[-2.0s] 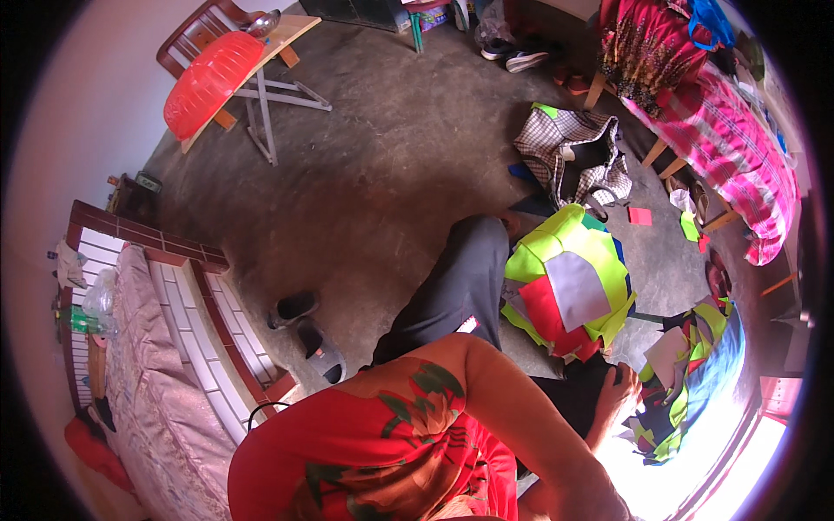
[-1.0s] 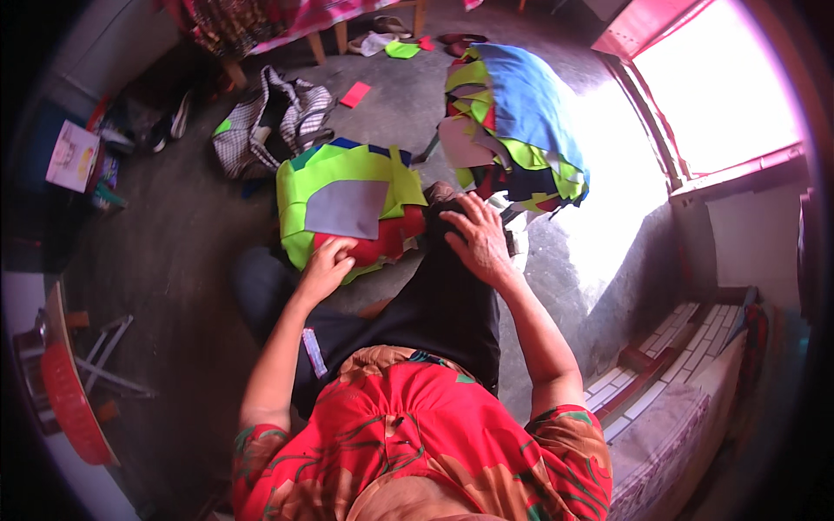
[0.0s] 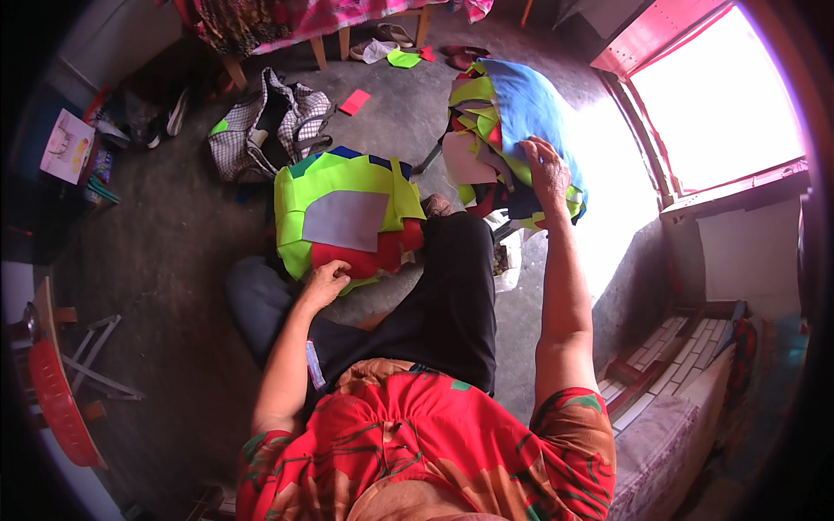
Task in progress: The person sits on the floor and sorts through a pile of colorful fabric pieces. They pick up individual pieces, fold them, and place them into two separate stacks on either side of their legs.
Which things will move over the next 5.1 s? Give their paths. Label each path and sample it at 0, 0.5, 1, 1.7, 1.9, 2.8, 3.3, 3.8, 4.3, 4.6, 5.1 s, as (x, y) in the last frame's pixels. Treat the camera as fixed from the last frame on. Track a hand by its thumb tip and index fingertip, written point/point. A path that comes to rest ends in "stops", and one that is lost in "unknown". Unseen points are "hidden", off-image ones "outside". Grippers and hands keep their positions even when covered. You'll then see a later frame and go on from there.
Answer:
bundle of light blue and multicolored fabric: (528, 117) (525, 113) (529, 112) (535, 106) (521, 100) (530, 98) (526, 99) (532, 100) (532, 92) (532, 91) (568, 93)
right hand: (527, 147)/(528, 144) (537, 144)/(538, 140) (534, 143)/(537, 146) (558, 133)/(556, 138) (513, 129)/(540, 122) (548, 115)/(552, 128) (545, 122)/(541, 128) (546, 121)/(542, 127) (551, 115)/(550, 123) (539, 118)/(549, 119) (619, 47)/(626, 54)

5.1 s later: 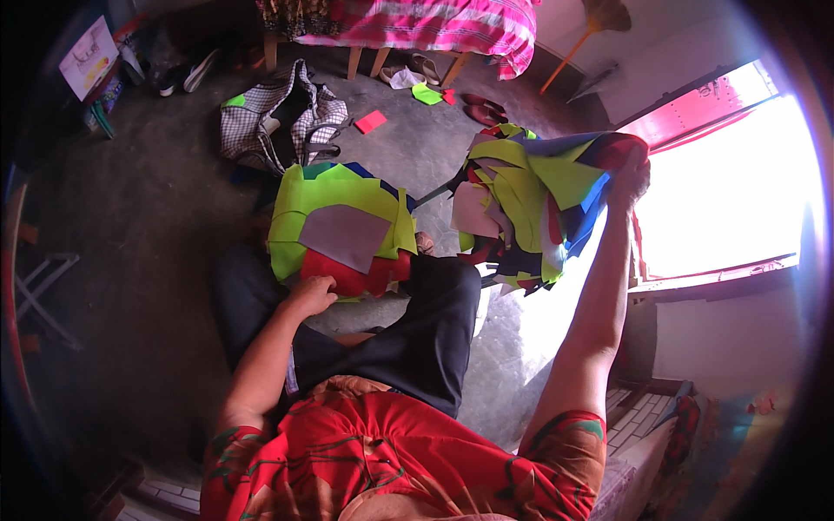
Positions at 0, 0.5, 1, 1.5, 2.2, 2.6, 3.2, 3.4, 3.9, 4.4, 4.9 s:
bundle of light blue and multicolored fabric: (576, 172) (543, 130) (395, 134) (340, 220) (343, 223) (343, 227) (344, 225) (342, 226) (342, 229) (341, 230) (337, 236)
left hand: (335, 297)/(333, 286) (347, 281)/(344, 272) (310, 223)/(348, 230) (274, 221)/(294, 222) (306, 234)/(303, 223) (307, 250)/(302, 237) (307, 264)/(292, 241) (304, 264)/(287, 243) (321, 269)/(320, 267) (327, 276)/(332, 279) (324, 295)/(313, 304)
right hand: (635, 145)/(638, 151) (650, 105)/(628, 99) (482, 74)/(451, 58) (407, 203)/(403, 200) (402, 200)/(400, 195) (408, 207)/(412, 201) (408, 216)/(416, 198) (413, 219)/(418, 196) (426, 214)/(422, 207) (409, 213)/(410, 207) (386, 245)/(397, 239)

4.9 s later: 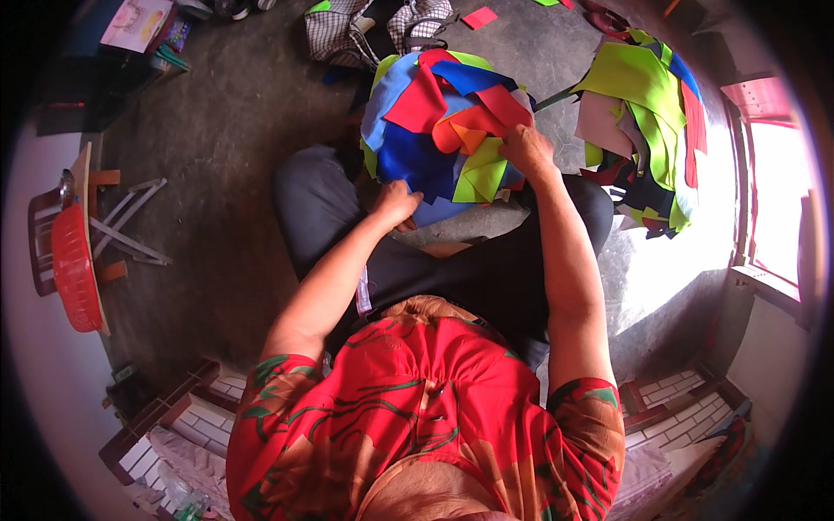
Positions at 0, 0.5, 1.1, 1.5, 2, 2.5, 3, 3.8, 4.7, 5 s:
lime green triangular fabric piece: (481, 172) (477, 141) (457, 168) (467, 197) (473, 196) (470, 182) (465, 173) stops
wide red fabric piece: (416, 104) (416, 104) (416, 104) (416, 104) (416, 104) (416, 104) (416, 104) (415, 102) (385, 100) (381, 90)
left hand: (422, 198)/(410, 207) (444, 191)/(430, 181) (452, 187)/(457, 167) (451, 198)/(448, 169) (455, 207)/(455, 193) (446, 180)/(445, 180) (436, 172)/(431, 177) (402, 115)/(385, 104) (367, 98)/(358, 95) (370, 85)/(365, 81)
right hand: (496, 147)/(509, 141) (491, 133)/(485, 130) (482, 157)/(461, 130) (479, 187)/(446, 174) (476, 197)/(449, 182) (508, 160)/(494, 143) (485, 135)/(476, 124) (455, 164)/(454, 154) stops

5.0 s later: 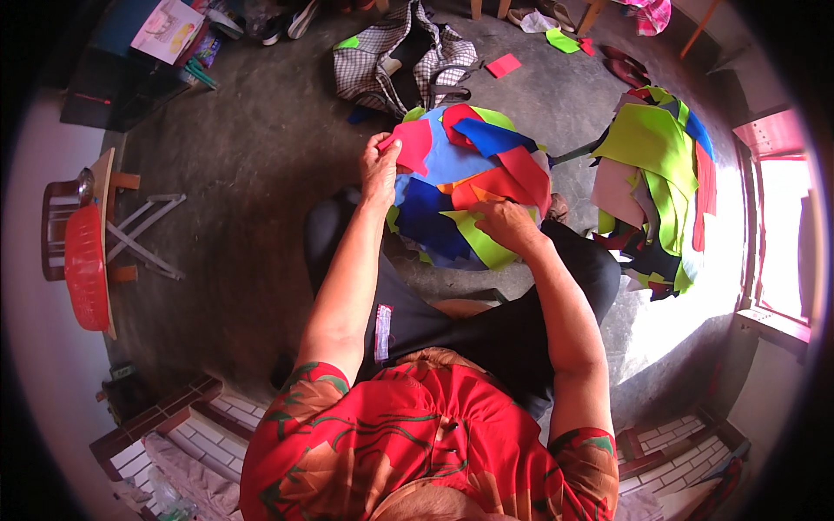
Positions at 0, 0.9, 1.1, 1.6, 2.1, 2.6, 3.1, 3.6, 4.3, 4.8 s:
wide red fabric piece: (408, 145) (423, 153) (427, 151) (417, 153) stops
royal blue rectangular fabric piece: (493, 137) (493, 137) (493, 137) (493, 137) (490, 135) (491, 163) (493, 150) (485, 154) (460, 158) (462, 159)
left hand: (397, 138)/(393, 133) (422, 180)/(409, 157) (440, 185)/(425, 155) (460, 211)/(443, 164) unknown
right hand: (479, 224)/(476, 211) (479, 226)/(472, 211) (480, 225)/(474, 211) (504, 194)/(494, 166) (490, 178)/(492, 147) (510, 161)/(509, 141) (520, 136)/(519, 132) (507, 141)/(506, 133) (476, 188)/(474, 182) (468, 189)/(474, 177)

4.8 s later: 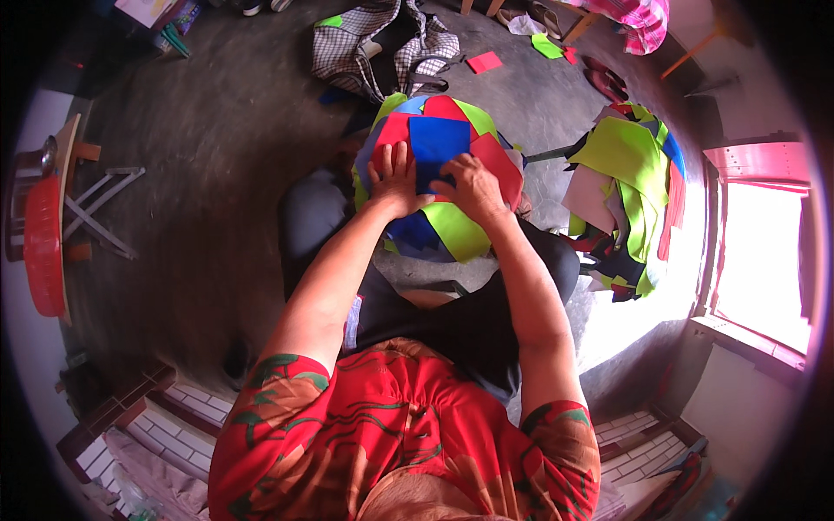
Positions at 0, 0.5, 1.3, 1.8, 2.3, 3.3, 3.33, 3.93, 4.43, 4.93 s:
stool stacked with green, gray and red fabric: (437, 195) (437, 195) (437, 195) (437, 195) (437, 195) (437, 195) (437, 195) (433, 192) (439, 154) (440, 115)
long red fabric strip: (499, 165) (486, 154) (496, 154) (486, 135) (495, 79) stops
right hand: (441, 180)/(449, 169) (475, 163)/(490, 149) (503, 122)/(505, 121) (485, 163)/(487, 150) (541, 242)/(551, 216) (529, 265)/(541, 249) stops

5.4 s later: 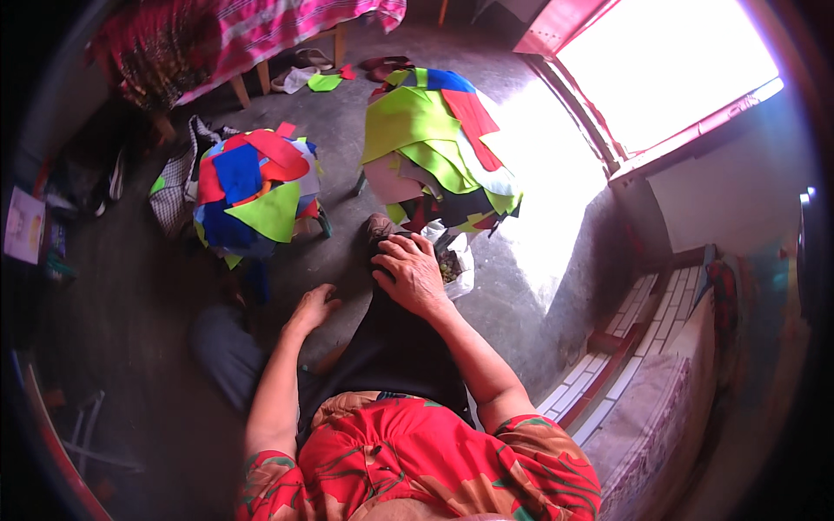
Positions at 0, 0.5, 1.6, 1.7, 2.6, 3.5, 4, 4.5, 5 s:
left hand: (339, 304)/(333, 289) (239, 292)/(226, 272) (226, 308)/(215, 306) (224, 309)/(213, 306) (223, 308)/(210, 304) (293, 274)/(281, 266) (294, 270)/(281, 265) (276, 277)/(264, 272) (308, 281)/(303, 275)

